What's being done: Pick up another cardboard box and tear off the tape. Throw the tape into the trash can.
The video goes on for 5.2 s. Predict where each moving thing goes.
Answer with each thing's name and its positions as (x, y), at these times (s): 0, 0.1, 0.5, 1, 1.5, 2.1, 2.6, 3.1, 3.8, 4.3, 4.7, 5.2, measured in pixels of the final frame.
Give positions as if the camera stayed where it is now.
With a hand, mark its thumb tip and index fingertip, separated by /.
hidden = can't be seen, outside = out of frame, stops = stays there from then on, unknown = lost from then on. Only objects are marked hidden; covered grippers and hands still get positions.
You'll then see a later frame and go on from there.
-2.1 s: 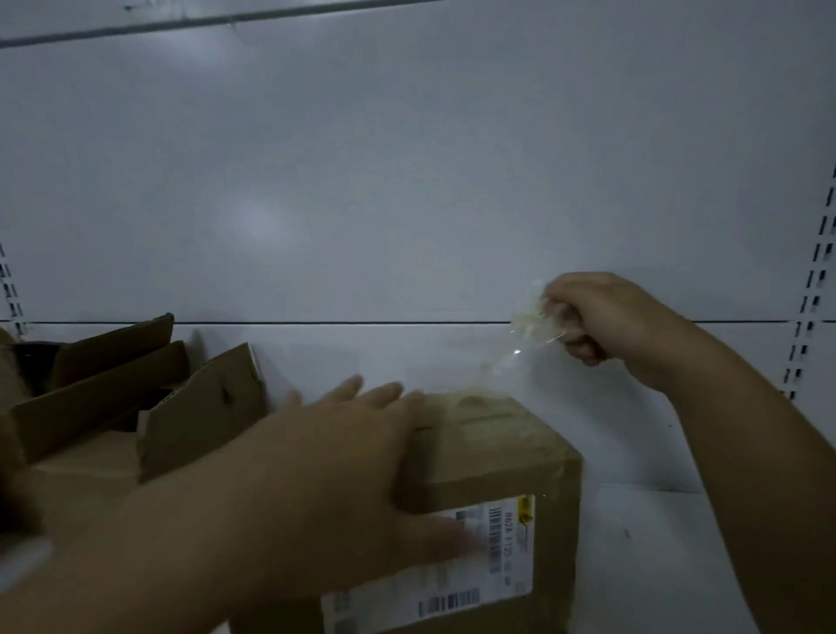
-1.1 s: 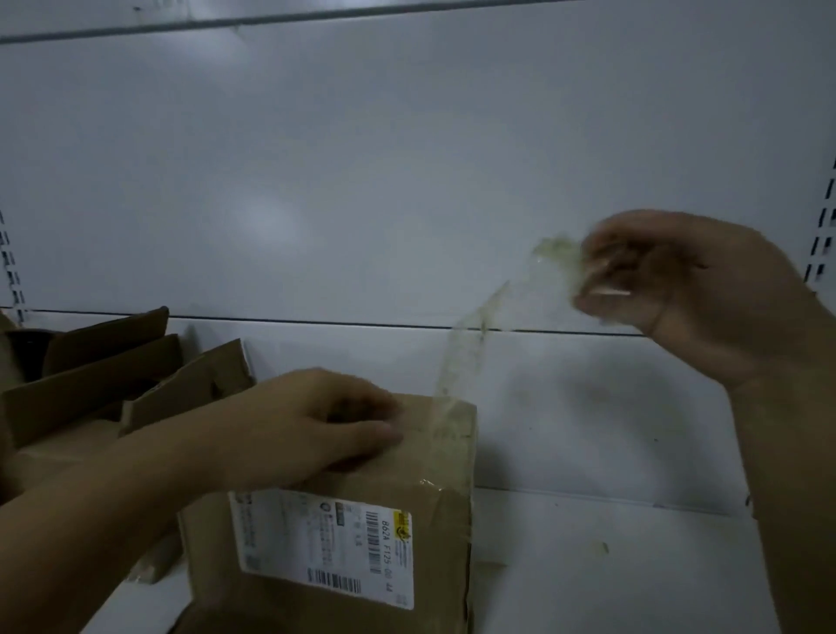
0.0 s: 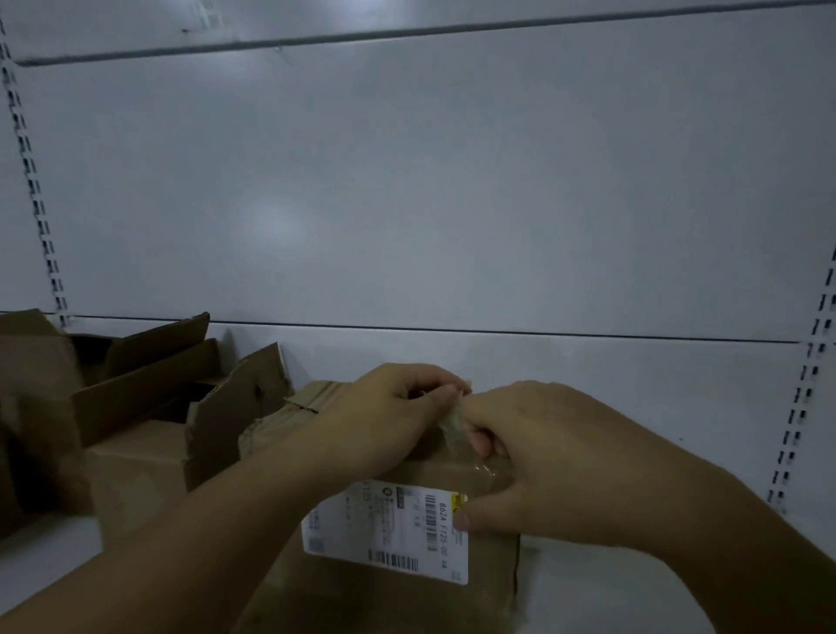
cardboard box with white and yellow label: (385, 516) (382, 518) (381, 519) (381, 523) (378, 517) (386, 524) (406, 491) (401, 501) stops
strip of clear packing tape: (457, 425) (455, 428) (474, 423) (492, 426) (472, 411) (536, 337) (600, 308) (477, 263) (550, 524) outside hidden outside
left hand: (457, 378)/(482, 379) (456, 374)/(480, 391) (458, 345)/(491, 352) (503, 455)/(506, 367) (510, 485)/(494, 345) (523, 517)/(497, 365) (544, 525)/(538, 402) (413, 211)/(454, 233) (500, 358)/(654, 437) unknown
right hand: (434, 504)/(477, 451) (421, 520)/(466, 464) (478, 470)/(497, 477) (560, 346)/(559, 379) (487, 464)/(514, 453) (562, 288)/(572, 309) (649, 258)/(634, 278) (576, 255)/(555, 285) (513, 547)/(505, 412) outside unknown

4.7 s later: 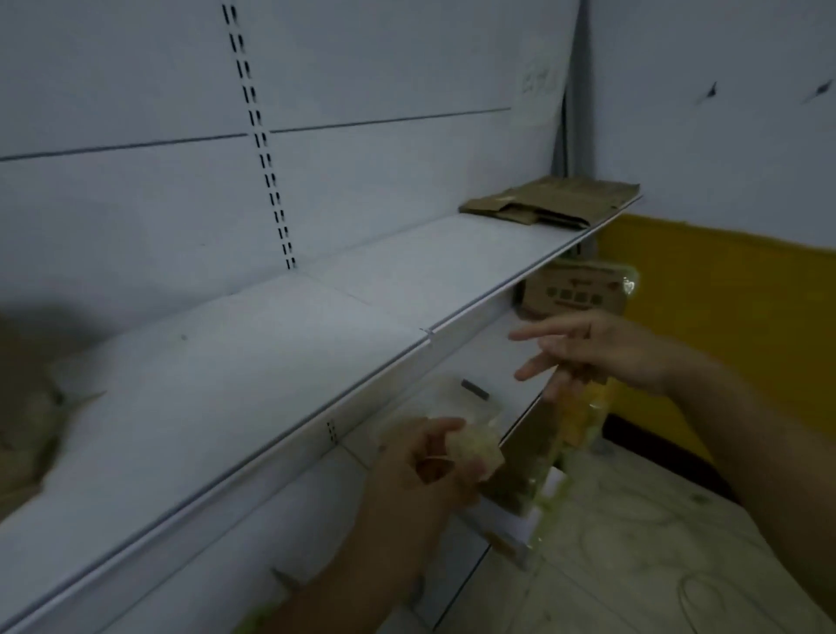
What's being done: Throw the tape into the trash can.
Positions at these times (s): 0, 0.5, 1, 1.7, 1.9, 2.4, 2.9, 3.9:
strip of clear packing tape: (473, 451) (431, 425) (404, 450) hidden hidden hidden hidden hidden
left hand: (487, 460)/(471, 421) (413, 410)/(422, 434) (361, 433)/(365, 431) (423, 434)/(404, 413) (429, 429)/(413, 406) (407, 447)/(399, 424) (409, 441)/(399, 421) (424, 431)/(409, 401)
right hand: (535, 347)/(502, 342) (453, 408)/(451, 400) (409, 456)/(406, 445) (428, 442)/(432, 408) (438, 435)/(441, 399) (433, 447)/(433, 421) (420, 446)/(416, 428) (423, 447)/(419, 398)

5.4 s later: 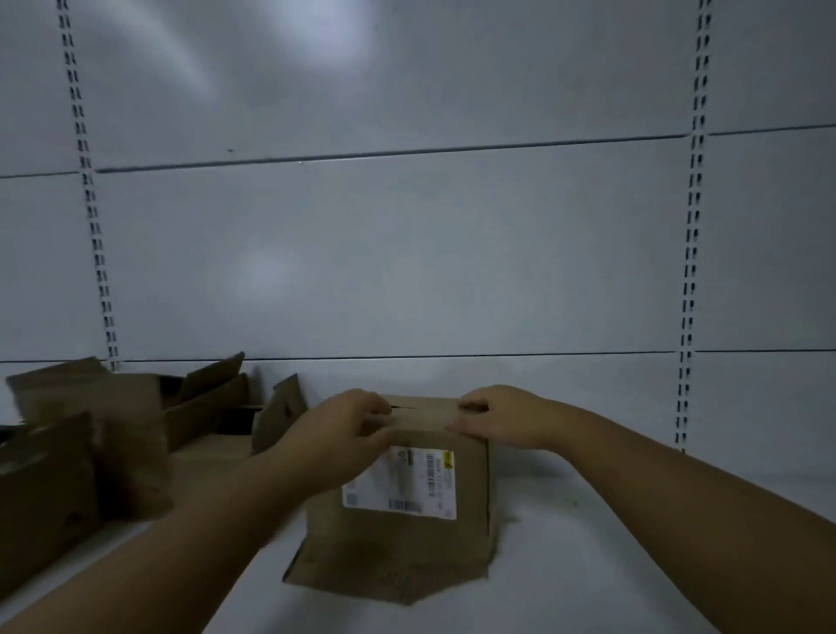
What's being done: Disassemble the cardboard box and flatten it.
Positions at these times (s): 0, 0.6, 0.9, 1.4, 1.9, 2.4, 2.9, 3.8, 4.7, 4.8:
cardboard box with white and yellow label: (398, 490) (435, 479) (441, 484) (464, 408) (488, 532) (482, 521) (485, 511) (470, 532) (431, 521) (425, 522)
left hand: (402, 425)/(400, 409) (376, 417)/(392, 426) (385, 446)/(400, 438) (401, 441)/(371, 377) (431, 519)/(387, 471) (355, 500)/(349, 490) (503, 563)/(498, 523) (446, 427)/(453, 446) (455, 466)/(453, 452) (453, 470)/(453, 451)
right hand: (441, 419)/(451, 395) (459, 373)/(469, 409) (472, 417)/(482, 392) (495, 282)/(497, 307) (496, 438)/(500, 462) (496, 432)/(495, 457) (495, 428)/(498, 456) (446, 453)/(431, 462) (544, 494)/(517, 465) (541, 515)/(513, 450)

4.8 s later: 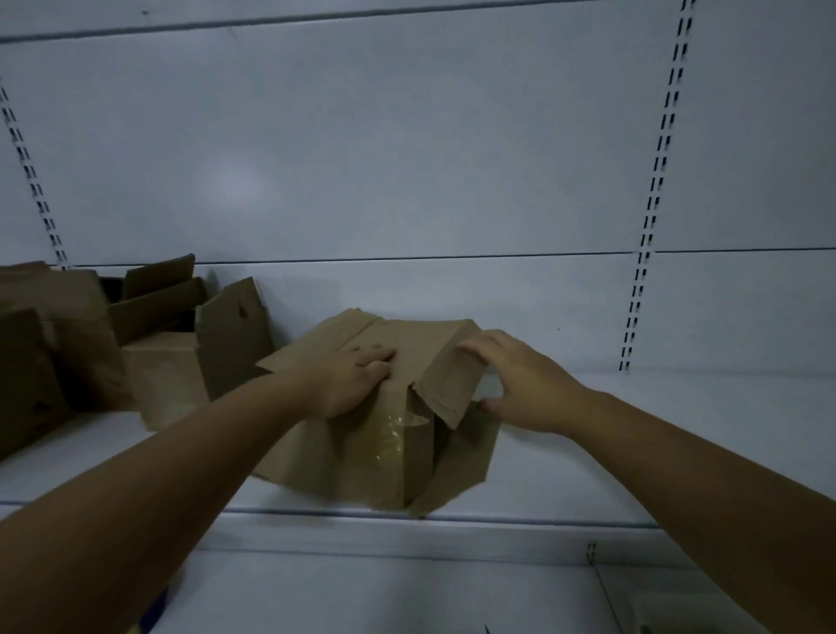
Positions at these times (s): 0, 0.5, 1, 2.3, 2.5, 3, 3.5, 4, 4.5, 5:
cardboard box with white and yellow label: (381, 412) (397, 405) (397, 397) (411, 463) (401, 459) (395, 463) (561, 478) outside outside hidden
left hand: (392, 358)/(399, 344) (459, 366)/(433, 357) (434, 352)/(416, 361) (479, 461)/(489, 427) (472, 431)/(482, 419) (377, 441)/(389, 412) (468, 423)/(439, 358) outside outside outside
right hand: (477, 399)/(457, 343) (453, 342)/(448, 351) (439, 396)/(432, 380) (523, 336)/(520, 328) (455, 408)/(466, 377) (451, 407)/(483, 370) (700, 405)/(702, 411) outside outside unknown

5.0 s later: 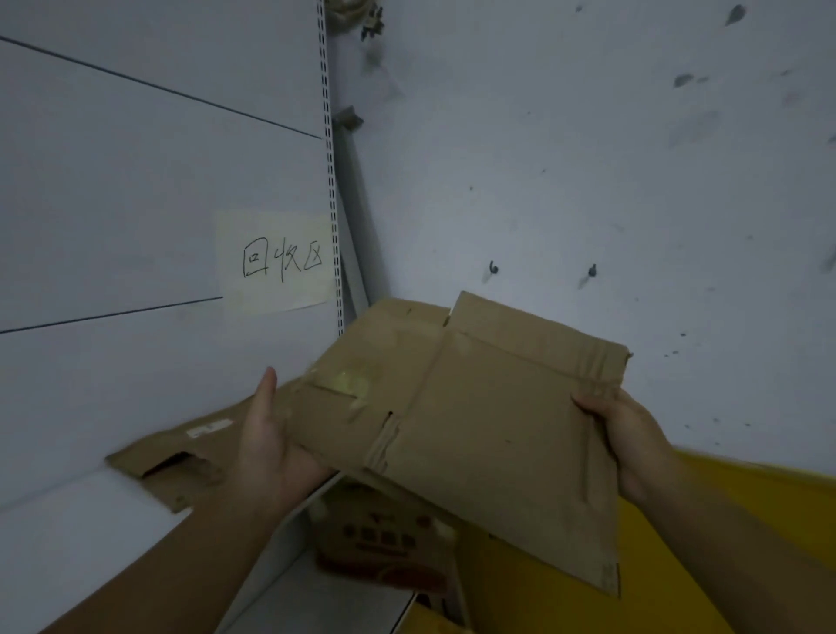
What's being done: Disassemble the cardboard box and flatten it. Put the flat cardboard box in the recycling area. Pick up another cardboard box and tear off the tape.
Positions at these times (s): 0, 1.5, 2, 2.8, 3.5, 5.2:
cardboard box with white and yellow label: (464, 425) (395, 381) (395, 379) (301, 444) hidden hidden
left hand: (282, 360)/(351, 377) (379, 387)/(349, 379) (367, 378)/(350, 382) unknown
right hand: (568, 392)/(563, 378) (389, 363)/(372, 344) (374, 384)/(359, 378) unknown

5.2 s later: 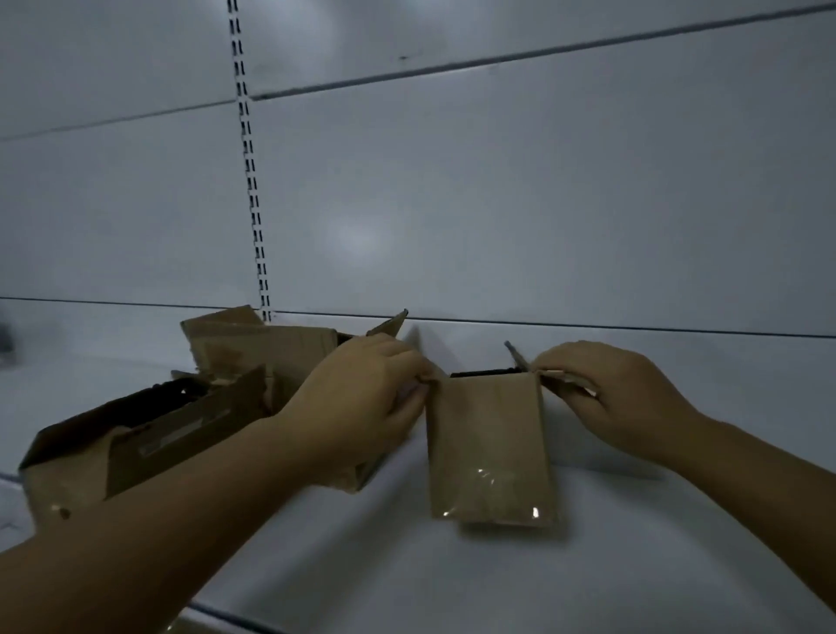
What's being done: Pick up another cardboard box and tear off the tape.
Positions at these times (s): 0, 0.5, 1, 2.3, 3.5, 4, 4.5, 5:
small cardboard box with blue-marked label: (486, 438) (624, 382) (562, 527) (556, 511) (559, 508) (556, 512) stops
left hand: (430, 384)/(440, 381) (495, 345)/(507, 322) (527, 421)/(563, 419) (586, 451)/(582, 425) (584, 456)/(586, 427) (583, 457)/(584, 431) stops

